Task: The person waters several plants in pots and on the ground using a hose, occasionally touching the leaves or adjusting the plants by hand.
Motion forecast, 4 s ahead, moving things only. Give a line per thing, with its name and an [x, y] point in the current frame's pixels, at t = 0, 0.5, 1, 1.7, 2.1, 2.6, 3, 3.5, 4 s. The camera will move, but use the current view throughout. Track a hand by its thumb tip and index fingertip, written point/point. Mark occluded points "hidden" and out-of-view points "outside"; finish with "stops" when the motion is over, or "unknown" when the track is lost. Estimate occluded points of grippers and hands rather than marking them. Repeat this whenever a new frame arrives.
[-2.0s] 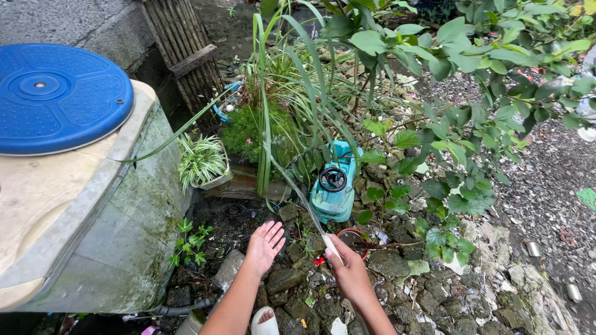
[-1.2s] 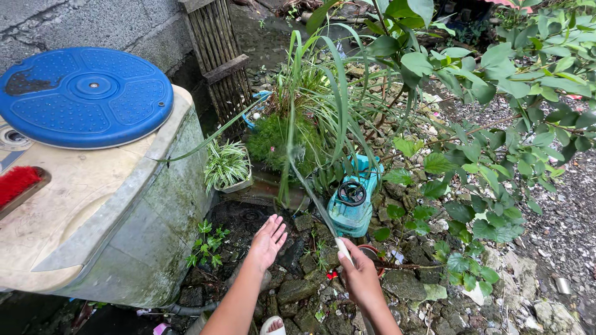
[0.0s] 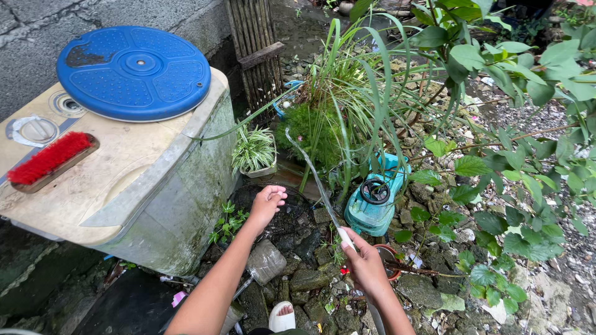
white garden hose: [351, 248] [337, 244] [320, 231] [304, 214] [299, 205] [329, 190] [334, 219] [322, 222] [320, 226]
left hand: [280, 195]/[284, 191] [257, 190]/[261, 185] [222, 170]/[222, 161] [204, 160]/[195, 138] [215, 162]/[211, 143] [259, 161]/[257, 150] [318, 185]/[333, 203] [318, 193]/[326, 205] [315, 200]/[321, 199]
right hand: [344, 247]/[342, 230] [330, 243]/[328, 227] [312, 231]/[311, 215] [298, 213]/[297, 202] [292, 204]/[291, 192] [321, 185]/[324, 172] [323, 166]/[325, 153] [326, 161]/[323, 151] [320, 168]/[318, 157]

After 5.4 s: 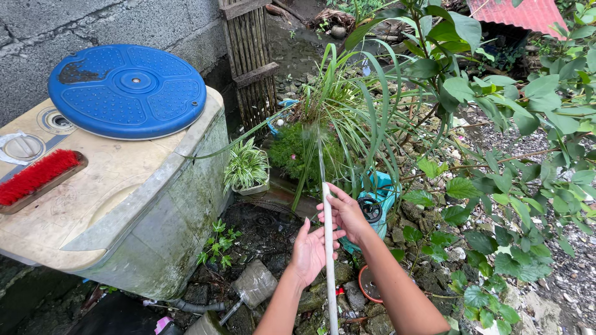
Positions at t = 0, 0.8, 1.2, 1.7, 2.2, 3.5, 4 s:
white garden hose: [330, 259] [324, 257] [332, 260] [328, 263] [330, 259] [345, 260] [350, 263]
left hand: [305, 217]/[339, 224] [320, 232]/[329, 227] [330, 236]/[341, 233] [326, 239]/[336, 237] [328, 234]/[337, 229] [346, 238]/[355, 236] [353, 238]/[363, 237]
right hand: [329, 196]/[326, 184] [319, 200]/[315, 189] [331, 205]/[329, 196] [325, 212]/[322, 203] [332, 204]/[329, 193] [353, 207]/[353, 197] [362, 209]/[364, 197]

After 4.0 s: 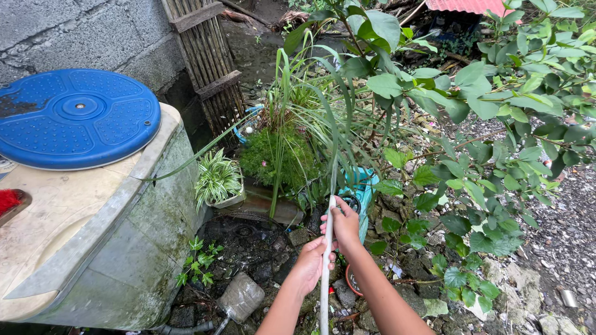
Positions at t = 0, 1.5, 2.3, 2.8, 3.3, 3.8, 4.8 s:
white garden hose: [326, 264] [343, 266] [298, 208] [307, 210] [306, 221] [298, 231] [302, 236]
small pink flower: [265, 163] [265, 163] [265, 163] [268, 171] [252, 185] hidden hidden
left hand: [326, 239]/[336, 237] [241, 241]/[246, 234] [254, 188]/[256, 183] [273, 182]/[276, 173] [256, 187]/[252, 190] [243, 223]/[246, 223] [264, 212]/[269, 210]
right hand: [333, 208]/[335, 196] [320, 213]/[314, 204] [297, 205]/[297, 198] [306, 208]/[305, 202] [305, 219]/[304, 212] [297, 227]/[293, 222] [293, 211]/[291, 203]

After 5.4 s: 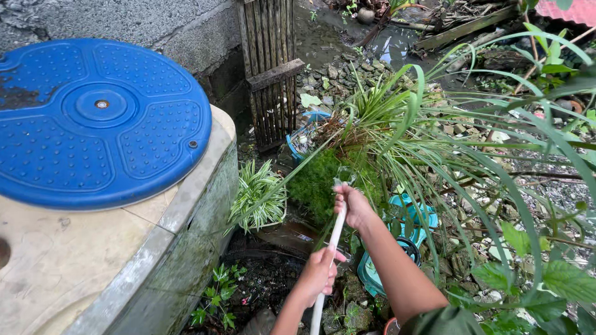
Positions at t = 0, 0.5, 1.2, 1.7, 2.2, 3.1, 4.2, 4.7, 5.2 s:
white garden hose: [329, 261] [325, 236] [327, 213] [329, 211] [330, 215] [329, 214] [322, 206] [322, 207] [322, 214]
left hand: [331, 249]/[341, 262] [324, 234]/[335, 248] [327, 210]/[338, 223] [328, 209]/[339, 222] [329, 212]/[340, 225] [326, 214]/[339, 226] [318, 206]/[332, 218] [319, 208]/[333, 220] [320, 215]/[334, 224]
right hand: [339, 185]/[336, 190] [348, 165]/[343, 174] [355, 146]/[363, 139] [353, 143]/[364, 141] [362, 151]/[361, 159] [368, 141]/[358, 133] [355, 148]/[358, 157] [366, 140]/[364, 144] [336, 247]/[338, 242]

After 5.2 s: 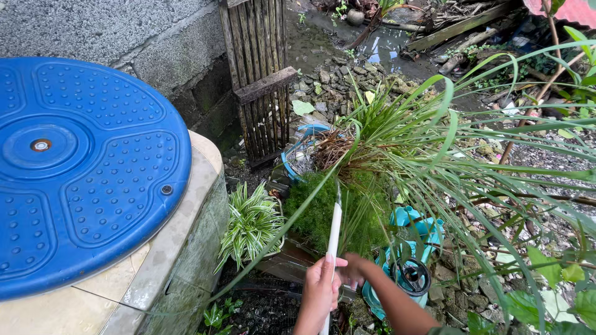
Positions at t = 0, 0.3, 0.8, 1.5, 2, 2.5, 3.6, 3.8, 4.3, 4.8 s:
white garden hose: [331, 256] [333, 267] [363, 289] [363, 288] [351, 283] [342, 280] [377, 295] [383, 293] [400, 296] [404, 305]
left hand: [329, 258]/[345, 266] [329, 266]/[347, 274] [359, 296]/[376, 309] [359, 296]/[376, 311] [347, 288]/[364, 299] [318, 226]/[331, 242] [339, 170]/[342, 171] [337, 165]/[340, 172] [312, 180]/[321, 179] [262, 211]/[268, 204]
right hand: [344, 279]/[345, 272] [343, 246]/[342, 250] [354, 200]/[346, 203] [353, 192]/[349, 197] [344, 196]/[336, 197] [353, 219]/[340, 222] [363, 227]/[351, 231] [376, 224]/[370, 225] [408, 227]/[408, 216] [391, 229]/[388, 214]

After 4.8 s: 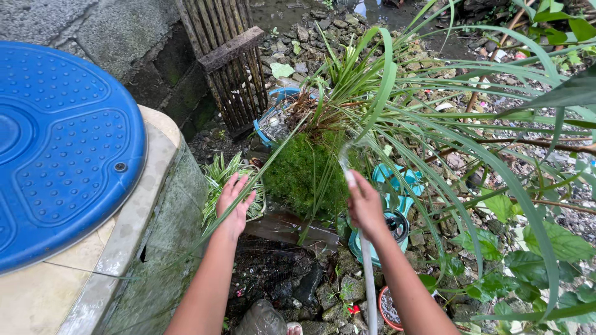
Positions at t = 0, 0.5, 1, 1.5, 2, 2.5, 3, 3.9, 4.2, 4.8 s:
white garden hose: [366, 253] [368, 260] [368, 263] [345, 267] [328, 271] [313, 270] [316, 268] [340, 257] stops
left hand: [231, 182]/[238, 174] [239, 227]/[240, 220] [197, 212]/[196, 189] [183, 223]/[180, 185] stops
right hand: [353, 186]/[351, 173] [341, 205]/[337, 196] [335, 208]/[330, 197] [310, 222]/[305, 213] [292, 235]/[288, 225] [282, 240]/[278, 230] [287, 238]/[283, 229] [322, 211]/[321, 200] [321, 212]/[318, 202] [325, 215]/[324, 204]

